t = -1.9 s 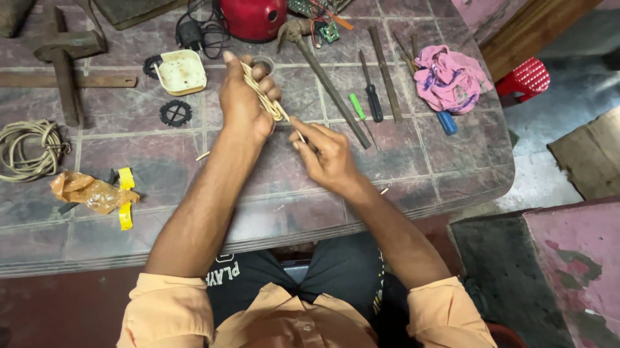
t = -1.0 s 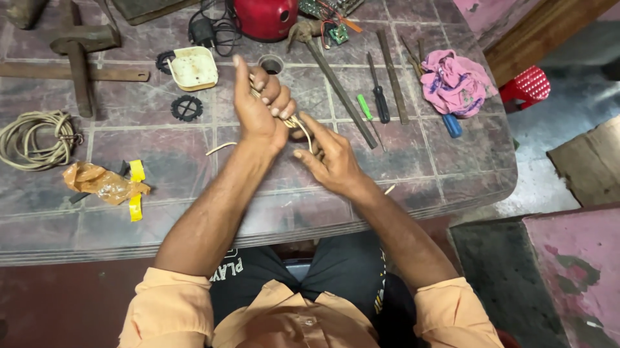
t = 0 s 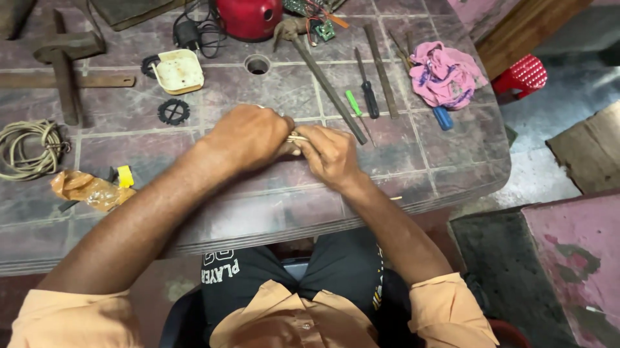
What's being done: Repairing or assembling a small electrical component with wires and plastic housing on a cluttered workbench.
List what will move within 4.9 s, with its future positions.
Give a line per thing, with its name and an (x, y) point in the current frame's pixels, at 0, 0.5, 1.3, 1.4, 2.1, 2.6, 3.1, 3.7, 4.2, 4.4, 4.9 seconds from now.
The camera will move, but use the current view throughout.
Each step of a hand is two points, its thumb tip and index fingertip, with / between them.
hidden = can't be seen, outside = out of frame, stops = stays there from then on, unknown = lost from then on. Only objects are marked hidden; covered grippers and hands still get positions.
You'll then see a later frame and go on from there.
folded cream wire bundle: (289, 139) (276, 104) (243, 96) (243, 98) (250, 114) (253, 114) (270, 96) (271, 140) (276, 104) (287, 106) (276, 131)
left hand: (295, 147)/(278, 134) (282, 110)/(274, 121) (204, 46)/(233, 66) (206, 47)/(234, 70) (202, 52)/(223, 92) (196, 63)/(223, 95) (227, 56)/(263, 78) (276, 160)/(265, 146) (279, 89)/(292, 99) (279, 77)/(297, 81) (247, 63)/(262, 92)
right hand: (297, 139)/(298, 129) (319, 125)/(316, 111) (294, 143)/(286, 125) (294, 144)/(287, 126) (289, 148)/(287, 128) (291, 144)/(284, 130) (311, 131)/(306, 121) (302, 142)/(298, 133) (318, 125)/(316, 111) (310, 130)/(308, 114) (295, 150)/(295, 134)

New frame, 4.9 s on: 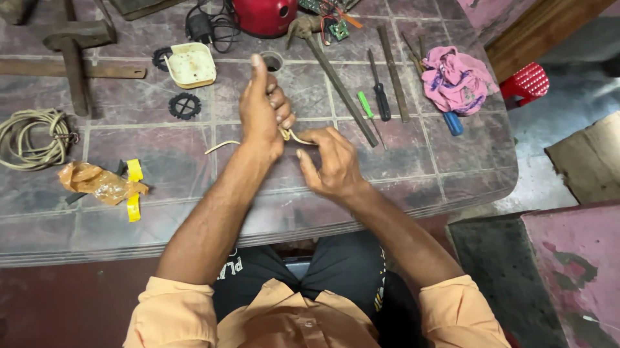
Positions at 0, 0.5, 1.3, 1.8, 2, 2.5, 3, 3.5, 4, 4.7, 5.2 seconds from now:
folded cream wire bundle: (284, 129) (292, 105) (304, 138) (296, 132) (300, 120) (285, 122) (306, 127) (313, 120) (321, 161) (314, 132) (310, 164)
left hand: (257, 59)/(270, 89) (269, 78)/(280, 83) (303, 143)/(296, 123) (308, 142)/(288, 132) (312, 127)/(297, 122) (301, 119)/(298, 118) (316, 139)/(303, 134) (309, 135)/(304, 134) (308, 172)/(306, 163) (309, 141)/(296, 139) (317, 173)/(312, 161)
right hand: (302, 148)/(303, 132) (311, 134)/(319, 111) (302, 145)/(318, 117) (323, 132)/(320, 120) (318, 128)/(320, 121) (304, 144)/(302, 122) (330, 118)/(322, 116) (345, 117)/(340, 114) (332, 139)/(318, 126) (326, 158)/(324, 149) (324, 165)/(326, 156)

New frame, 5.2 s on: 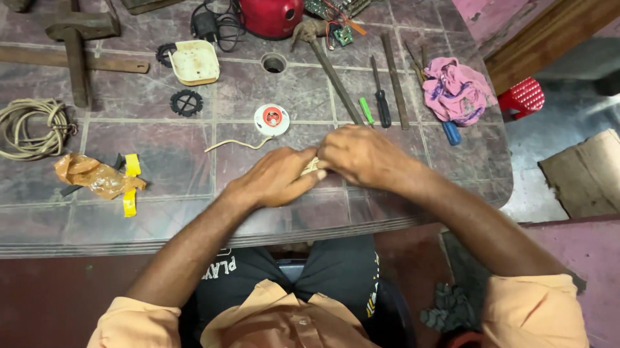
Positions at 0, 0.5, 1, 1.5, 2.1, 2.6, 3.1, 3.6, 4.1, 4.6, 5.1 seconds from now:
folded cream wire bundle: (312, 166) (330, 163) (311, 140) (313, 141) (304, 138) (305, 130) (225, 118) (266, 138) (282, 93) (292, 109) (304, 115)
short cream wire piece: (239, 143) (239, 143) (239, 143) (239, 143) (239, 143) (239, 143) (239, 143) (307, 152) (327, 85) (304, 120) (295, 115)
left hand: (318, 175)/(313, 163) (330, 172)/(313, 160) (313, 149)/(305, 137) (308, 154)/(299, 141) (310, 144)/(293, 134) (307, 141)/(298, 118) (244, 133)/(225, 110) (270, 145)/(267, 131) (284, 114)/(287, 82) (299, 128)/(291, 91) (301, 120)/(300, 108)
right hand: (326, 167)/(328, 159) (324, 153)/(326, 149) (310, 145)/(308, 126) (303, 146)/(295, 117) (313, 130)/(305, 98) (317, 129)/(313, 113) (301, 145)/(302, 132) (297, 148)/(306, 125) (338, 110)/(335, 98) (318, 131)/(308, 126) (314, 136)/(305, 130)

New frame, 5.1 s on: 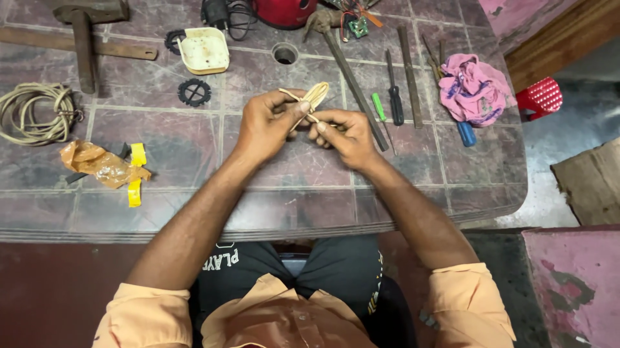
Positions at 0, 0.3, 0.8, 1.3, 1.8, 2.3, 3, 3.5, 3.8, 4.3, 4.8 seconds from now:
folded cream wire bundle: (309, 102) (303, 98) (321, 129) (329, 128) (321, 128) (343, 141) (326, 116) (328, 102) (329, 106) (327, 123) (319, 115)
short cream wire piece: (301, 104) (298, 106) (319, 124) (326, 121) (325, 121) (337, 129) (326, 115) (322, 102) (321, 109) (323, 123) (311, 120)
left hand: (305, 108)/(305, 95) (295, 97)/(294, 92) (313, 127)/(317, 120) (320, 128)/(324, 113) (333, 140)/(323, 106) (334, 151)/(333, 140) (326, 126)/(320, 110) (319, 111)/(311, 103) (322, 120)/(315, 110) (319, 127)/(320, 100) (317, 132)/(321, 107)
right hand: (318, 125)/(309, 119) (315, 130)/(312, 116) (321, 120)/(327, 114) (334, 109)/(335, 108) (333, 109)/(336, 109) (334, 114)/(338, 119) (335, 109)/(330, 110) (326, 120)/(316, 121) (328, 114)/(323, 113) (333, 121)/(330, 116) (322, 123)/(321, 110)

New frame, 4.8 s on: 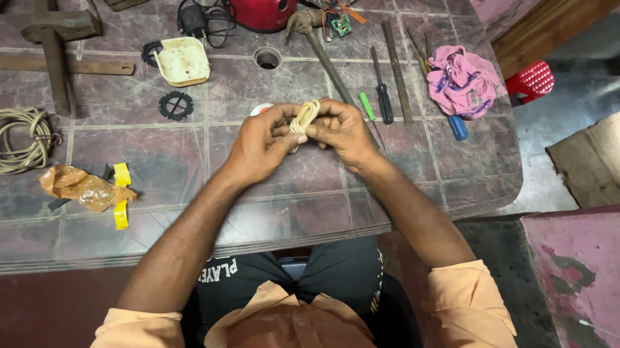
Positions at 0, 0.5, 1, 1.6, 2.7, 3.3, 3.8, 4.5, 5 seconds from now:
folded cream wire bundle: (303, 120) (289, 117) (297, 121) (290, 120) (294, 124) (323, 120) (287, 106) (157, 121) (168, 159)
left hand: (302, 138)/(305, 112) (295, 127)/(281, 107) (299, 136)/(289, 120) (297, 135)/(290, 120) (300, 135)/(299, 111) (307, 135)/(304, 110) (281, 116)/(274, 94) (157, 130)/(163, 110) (218, 143)/(223, 128)
right hand: (307, 128)/(306, 114) (303, 126)/(295, 123) (294, 136)/(306, 101) (299, 133)/(298, 111) (304, 126)/(309, 103) (312, 130)/(308, 109) (302, 127)/(311, 93) (298, 119)/(309, 86) (249, 149)/(240, 116)

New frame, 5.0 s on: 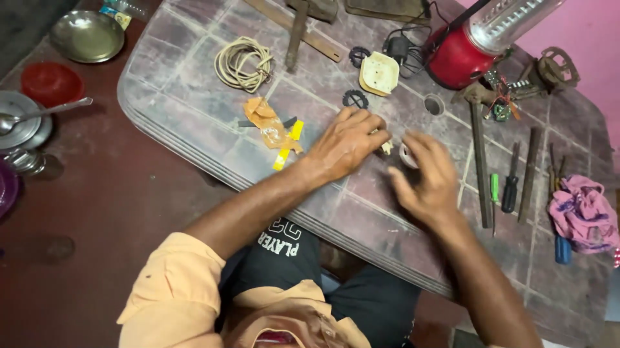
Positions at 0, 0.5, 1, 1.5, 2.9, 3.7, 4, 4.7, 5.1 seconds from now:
folded cream wire bundle: (385, 144) (354, 140) (368, 129) (391, 123) (288, 80) (288, 80) (288, 80) hidden hidden
coil of beige wire: (243, 64) (243, 64) (223, 53) (366, 108) (277, 66) (277, 66) (277, 66) hidden hidden
claw hammer: (480, 155) (480, 155) (480, 155) (480, 155) (480, 155) (480, 155) (477, 146) (532, 201) (538, 209)
left hand: (376, 147)/(387, 137) (338, 122)/(333, 101) (248, 74)/(241, 52) (363, 120)/(363, 95) (318, 101)/(314, 64) (405, 128)/(406, 112) (409, 136)/(408, 121) (419, 164)/(431, 138) (418, 164)/(430, 138)
right hand: (399, 163)/(413, 135) (362, 147)/(361, 128) (362, 135)/(368, 121) (371, 134)/(384, 117) (375, 138)/(380, 128) (532, 140)/(539, 135) (472, 141)/(485, 137) (525, 212)/(532, 205) (537, 196)/(546, 196)

